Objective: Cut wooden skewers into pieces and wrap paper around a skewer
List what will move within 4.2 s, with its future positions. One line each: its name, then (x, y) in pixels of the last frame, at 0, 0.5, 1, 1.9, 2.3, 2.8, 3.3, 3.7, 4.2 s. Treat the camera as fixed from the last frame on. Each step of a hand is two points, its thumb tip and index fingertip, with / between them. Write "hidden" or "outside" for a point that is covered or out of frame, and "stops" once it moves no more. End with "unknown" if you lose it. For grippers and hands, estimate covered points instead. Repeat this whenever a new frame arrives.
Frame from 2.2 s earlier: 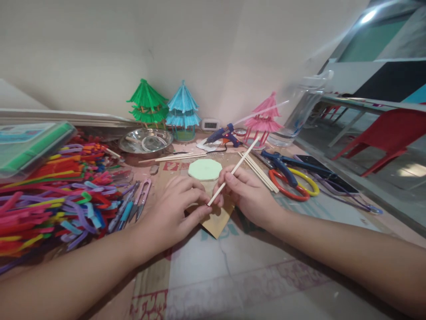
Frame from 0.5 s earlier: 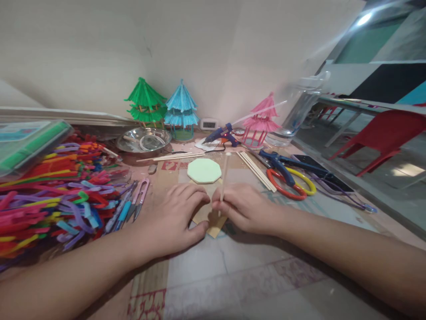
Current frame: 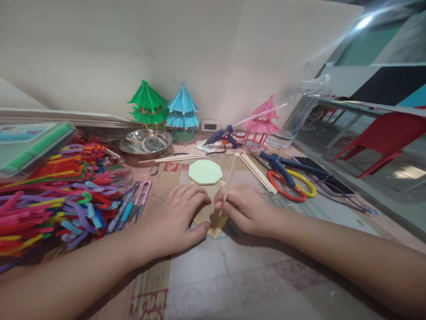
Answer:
wooden skewer: (228, 184) (225, 182) (234, 169) (233, 166) (225, 178) (224, 171) (222, 181) (223, 178) (226, 183)
right hand: (215, 200)/(216, 210) (216, 201)/(218, 209) (228, 157)/(232, 175) (222, 177)/(224, 186) (210, 204)/(214, 209) (208, 198)/(214, 205) (208, 206)/(214, 213) (211, 201)/(215, 210) (210, 201)/(216, 209)

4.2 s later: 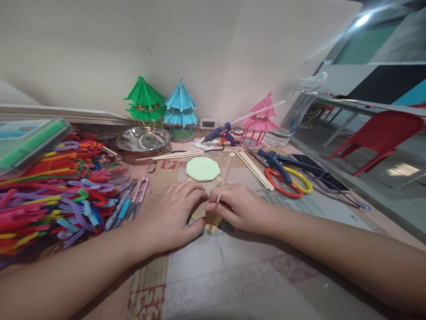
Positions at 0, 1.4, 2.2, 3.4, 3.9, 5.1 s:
wooden skewer: (224, 181) (229, 168) (228, 170) hidden hidden hidden
wooden skewer: hidden hidden hidden hidden (168, 156) (227, 165)
left hand: (203, 217)/(208, 205) (205, 205)/(209, 203) (207, 202)/(211, 206) (199, 210)/(204, 209) (198, 210)/(204, 209) (207, 204)/(208, 208)
right hand: (208, 199)/(214, 207) (217, 167)/(220, 181) (215, 179)/(214, 187) (197, 154)/(193, 154) (195, 148)/(192, 149) (215, 178)/(214, 191)

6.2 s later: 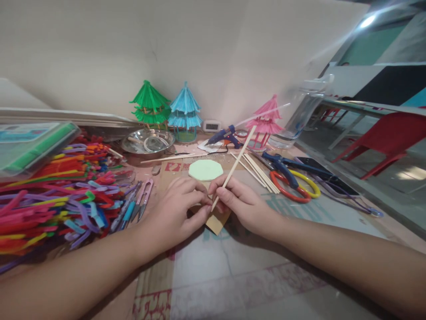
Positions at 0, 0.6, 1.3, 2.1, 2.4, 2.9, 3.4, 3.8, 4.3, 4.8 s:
wooden skewer: (233, 169) (231, 171) (229, 166) (224, 172) (226, 170) (233, 166) (238, 172) (231, 179) (225, 186) (232, 179)
left hand: (211, 206)/(212, 211) (207, 205)/(209, 210) (208, 205)/(212, 209) (205, 212)/(205, 219) (205, 208)/(204, 218) (211, 206)/(205, 205) (208, 203)/(206, 208) (207, 203)/(209, 205) (208, 206)/(209, 209) (218, 230)/(225, 231)
right hand: (215, 189)/(211, 195) (215, 192)/(208, 195) (211, 196)/(214, 192) (212, 200)/(207, 195) (211, 197)/(210, 191) (214, 185)/(216, 188) (236, 162)/(230, 180) (230, 166)/(227, 182) (220, 175)/(221, 192) (230, 163)/(229, 179)

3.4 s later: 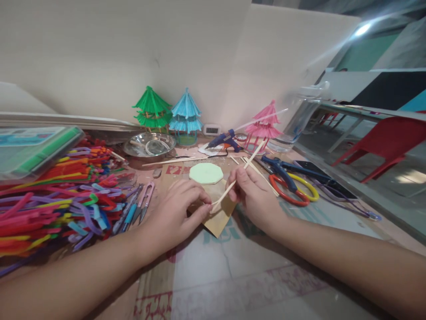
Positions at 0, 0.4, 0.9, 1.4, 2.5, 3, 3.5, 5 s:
wooden skewer: (238, 175) (232, 182) (225, 188) (232, 182) (231, 173) outside (230, 165) (222, 175)
left hand: (208, 205)/(206, 210) (207, 206)/(210, 207) (209, 208)/(209, 212) (218, 232)/(225, 232) (210, 209)/(213, 212) (205, 209)/(211, 210) (206, 214)/(207, 205) (207, 219)/(206, 205)
right hand: (236, 166)/(230, 183) (230, 169)/(227, 185) (221, 178)/(221, 195) (230, 167)/(229, 182) (223, 173)/(222, 189) unknown

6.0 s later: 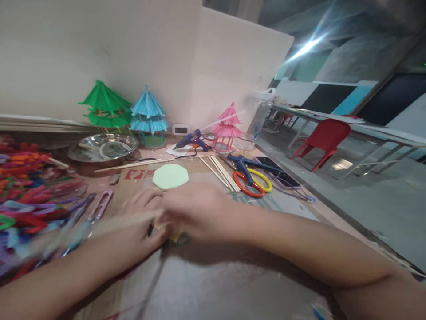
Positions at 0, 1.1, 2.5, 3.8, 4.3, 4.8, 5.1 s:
wooden skewer: (113, 226) (181, 185) (181, 182) (185, 181) (183, 180) (181, 181) (180, 184)
right hand: (165, 227)/(163, 232) (174, 200)/(173, 205) (172, 183)/(176, 194) (178, 177)/(178, 188) (171, 183)/(176, 194) (169, 187)/(173, 198) (169, 187)/(173, 200)

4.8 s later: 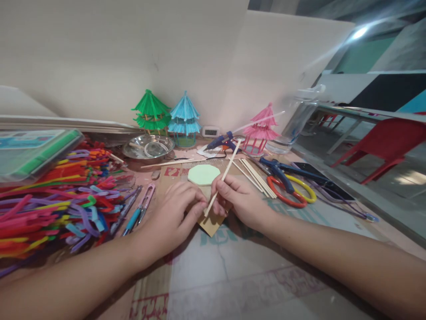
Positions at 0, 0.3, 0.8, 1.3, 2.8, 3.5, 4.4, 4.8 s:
wooden skewer: hidden hidden hidden hidden (225, 166) (220, 169) (217, 184) (247, 165)
left hand: (205, 202)/(203, 213) (199, 199)/(198, 209) (201, 212)/(205, 209) (199, 214)/(204, 212) (203, 212)/(206, 210) (207, 211)/(209, 216) (205, 215)/(203, 226) (200, 220)/(207, 206)
right hand: (215, 182)/(213, 193) (214, 182)/(213, 195) (220, 176)/(233, 191) (228, 172)/(229, 175) (215, 177)/(216, 192) (199, 206)/(201, 211) (220, 181)/(209, 179) (233, 165)/(230, 178)

